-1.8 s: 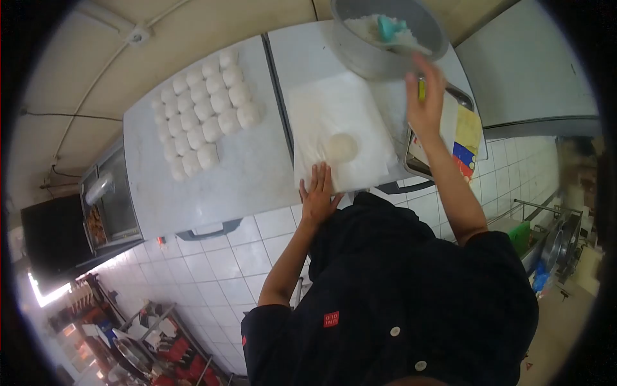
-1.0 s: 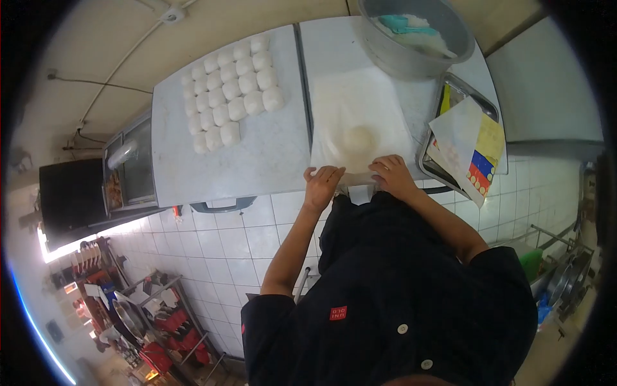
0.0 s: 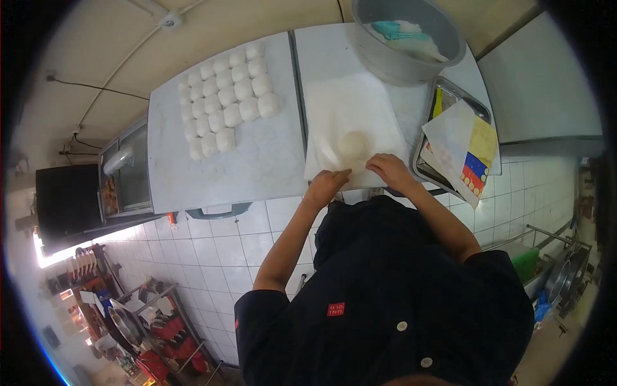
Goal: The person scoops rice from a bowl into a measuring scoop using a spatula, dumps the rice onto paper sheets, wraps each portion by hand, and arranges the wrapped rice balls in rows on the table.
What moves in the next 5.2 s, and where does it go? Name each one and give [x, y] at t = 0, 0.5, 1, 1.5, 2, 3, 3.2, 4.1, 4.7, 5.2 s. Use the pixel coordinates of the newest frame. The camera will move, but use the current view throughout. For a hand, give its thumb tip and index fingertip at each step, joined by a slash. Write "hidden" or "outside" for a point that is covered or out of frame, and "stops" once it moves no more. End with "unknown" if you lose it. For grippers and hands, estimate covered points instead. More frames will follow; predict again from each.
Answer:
left hand: [346, 180]/[348, 172] [348, 179]/[344, 172] [350, 178]/[346, 176] [346, 167]/[342, 162] [324, 168]/[321, 168] [318, 142]/[315, 144] [321, 141]/[317, 145] [359, 183]/[354, 152] [357, 172]/[352, 147] [328, 153]/[335, 147]
right hand: [371, 168]/[370, 166] [370, 171]/[370, 168] [367, 175]/[368, 173] [372, 165]/[373, 159] [392, 174]/[391, 170] [388, 159]/[388, 159] [387, 155]/[387, 157] [358, 130]/[356, 119] [356, 150]/[355, 144] [363, 158]/[367, 151]

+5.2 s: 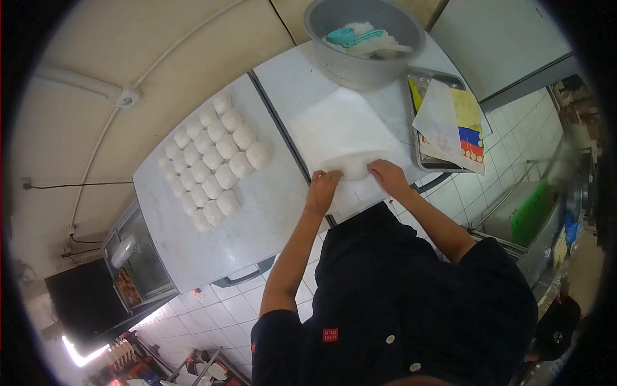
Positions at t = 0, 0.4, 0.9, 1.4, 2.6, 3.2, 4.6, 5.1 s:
white slotted rice spatula: [386, 48] [386, 48] [386, 48] [386, 48] [386, 48] [386, 48] [399, 18] outside
white paper wrapper: [349, 156] [353, 154] [358, 157] [352, 144] [257, 186] [240, 192] stops
left hand: [335, 182]/[339, 174] [341, 154]/[341, 152] [340, 178]/[337, 170] [315, 159]/[315, 154] [239, 212]/[243, 210] [241, 212]/[240, 210] [334, 14]/[331, 7] [329, 47]/[326, 44]
right hand: [369, 174]/[371, 167] [368, 164]/[364, 149] [369, 175]/[367, 158] [341, 181]/[338, 158] [233, 195]/[244, 187] [263, 182]/[259, 182] [419, 16]/[412, 15] [398, 5]/outside

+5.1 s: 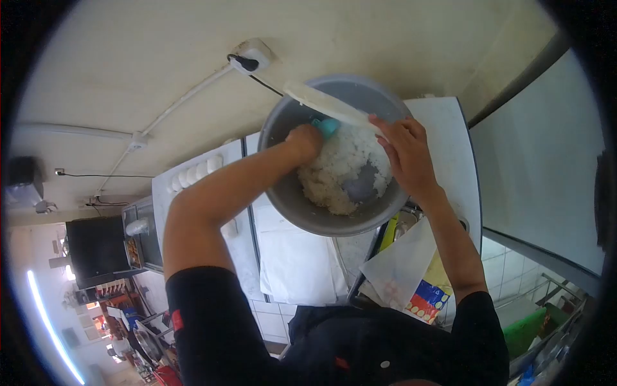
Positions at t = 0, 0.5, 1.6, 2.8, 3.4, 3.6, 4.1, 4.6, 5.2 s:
teal measuring scoop: [326, 127] [376, 175] [317, 173] [313, 164] [352, 160] [358, 200] [335, 248] [315, 246] [372, 137]
white slotted rice spatula: [330, 105] [346, 94] [343, 172] [325, 138] [311, 178] stops
white rice portion: hidden hidden [317, 146] [316, 158] [336, 173] [328, 228] [294, 262] [276, 279] [273, 290]
left hand: [306, 151]/[307, 142] [355, 203]/[355, 202] [313, 191]/[310, 211] [303, 206]/[305, 224] [309, 241]/[328, 254] [304, 319]/[321, 312] [284, 302]/[263, 279] [286, 310]/[272, 288] [279, 309]/[280, 306]
right hand: [384, 139]/[373, 116] [386, 138]/[379, 113] [376, 222]/[371, 194] [355, 167]/[353, 151] [343, 218]/[326, 222] [325, 274]/[314, 270] [294, 300]/[299, 286] [281, 301]/[276, 294] [281, 290]/[281, 279]

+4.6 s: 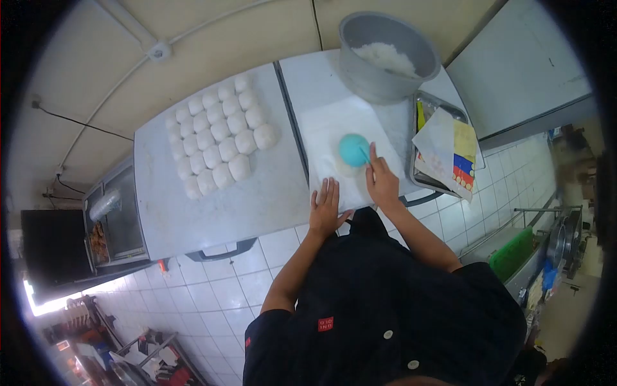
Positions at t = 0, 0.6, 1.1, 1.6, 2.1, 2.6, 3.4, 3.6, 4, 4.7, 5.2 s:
teal measuring scoop: [355, 151] [398, 53] stops
white paper wrapper: [347, 154] [347, 154] [352, 159] [348, 151] [351, 152] [351, 150] [350, 153] [351, 154] [351, 161] [356, 163] [351, 173]
white rice portion: [349, 156] [344, 176] [344, 176] [351, 166] hidden hidden hidden hidden hidden hidden hidden
left hand: [352, 212]/[335, 182] [346, 210]/[346, 207] [330, 201]/[334, 199] [319, 168]/[319, 172] [323, 161]/[320, 165] [324, 172]/[317, 166] [361, 198]/[356, 171] [361, 198]/[356, 175] [338, 191]/[345, 176] [350, 163]/[347, 164] [340, 181]/[337, 174]
right hand: [370, 167]/[375, 143] [372, 148]/[373, 131] [390, 189]/[388, 184] [384, 170]/[386, 171] [384, 172]/[385, 176] [394, 160]/[398, 156] [354, 158]/[353, 154] [360, 176]/[359, 173] [362, 186]/[363, 180] [363, 170]/[359, 157] [359, 189]/[359, 172]

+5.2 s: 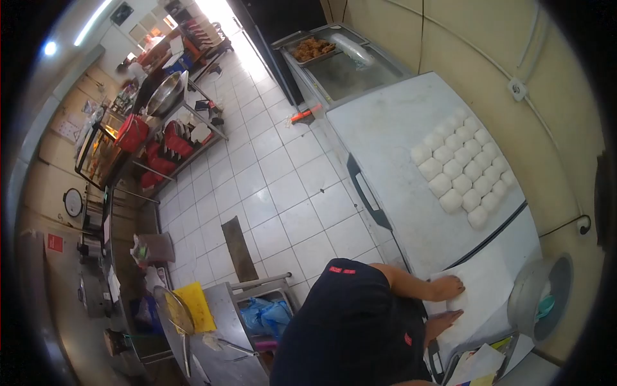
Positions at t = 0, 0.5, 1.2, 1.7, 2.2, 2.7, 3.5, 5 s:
teal measuring scoop: [546, 307] [546, 307] [546, 307] [546, 307] [546, 307] [546, 309] [564, 278] [531, 296]
white slotted rice spatula: [540, 292] [540, 292] [540, 292] [540, 292] [540, 292] [540, 292] [542, 296] [564, 300]
large gray rice bowl: [540, 299] [540, 299] [540, 299] [540, 299] [540, 299] [540, 299] [540, 299] [554, 305]
white paper wrapper: [458, 302] [490, 290] [469, 243] [462, 216] stops
left hand: [453, 296]/[458, 291] [499, 289]/[489, 279] [477, 226]/[471, 232] [456, 221]/[451, 217] [454, 229]/[450, 226] [543, 322]/[542, 322] [579, 284]/[585, 280] [537, 294]/[538, 292]
right hand: [446, 313]/[460, 309] [473, 301]/[492, 299] [466, 242]/[467, 236] [461, 214]/[464, 225] [496, 264]/[489, 263] unknown

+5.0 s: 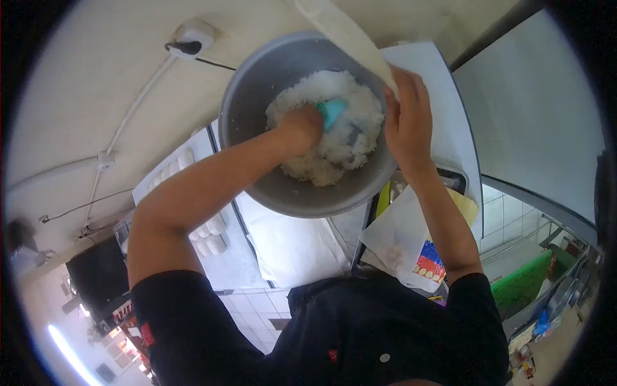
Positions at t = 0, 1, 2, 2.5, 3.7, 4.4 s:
teal measuring scoop: [332, 112] [358, 133] [274, 142] [282, 139] [327, 244] [284, 247]
white slotted rice spatula: [347, 37] [355, 33] [294, 139] [284, 135] [280, 187] hidden
white rice portion: hidden hidden [278, 122] [285, 124] [311, 257] [265, 272]
left hand: [304, 138]/[304, 131] [346, 164]/[345, 161] [264, 184]/[265, 197] [273, 191]/[275, 202] [289, 287]/[268, 269] [292, 293]/[271, 274]
right hand: [387, 90]/[390, 66] [388, 86]/[385, 65] [338, 218]/[323, 186] [334, 198]/[321, 168] [320, 282]/[318, 272] [281, 288]/[271, 279]

